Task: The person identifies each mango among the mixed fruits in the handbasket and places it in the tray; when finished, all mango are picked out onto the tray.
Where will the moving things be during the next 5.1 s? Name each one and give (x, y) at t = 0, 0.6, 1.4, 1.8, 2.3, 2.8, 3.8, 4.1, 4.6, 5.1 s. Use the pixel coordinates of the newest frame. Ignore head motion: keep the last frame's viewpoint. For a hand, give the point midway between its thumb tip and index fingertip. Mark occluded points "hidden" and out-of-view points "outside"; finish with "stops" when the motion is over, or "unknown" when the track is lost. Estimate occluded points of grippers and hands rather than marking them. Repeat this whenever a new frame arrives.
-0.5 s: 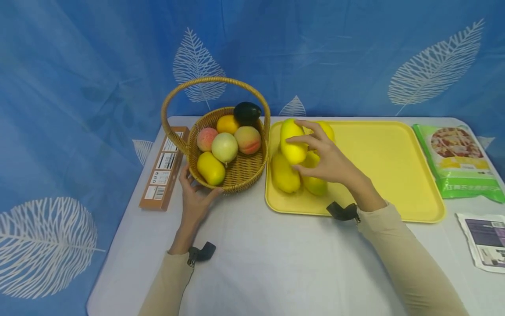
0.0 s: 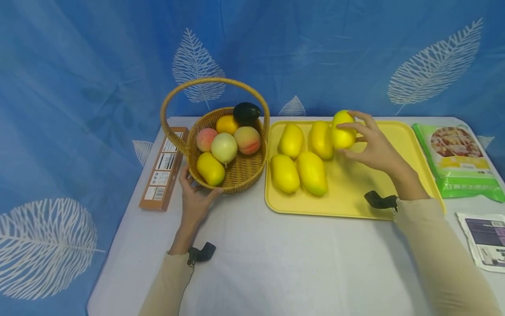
yellow mango: (343, 130) (349, 143) (343, 141) stops
right hand: (342, 140) (347, 147) (342, 143) (317, 148) (289, 160) (257, 172) (210, 180) stops

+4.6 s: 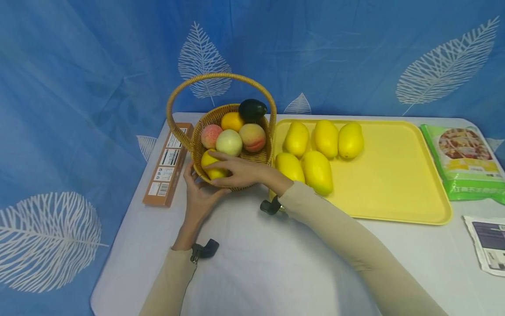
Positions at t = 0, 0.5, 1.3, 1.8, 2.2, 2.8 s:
yellow mango: (214, 165) (214, 167) (225, 154) (236, 149) (246, 148) (295, 151)
right hand: (209, 177) (211, 176) (225, 165) (237, 162) (247, 162) (300, 166)

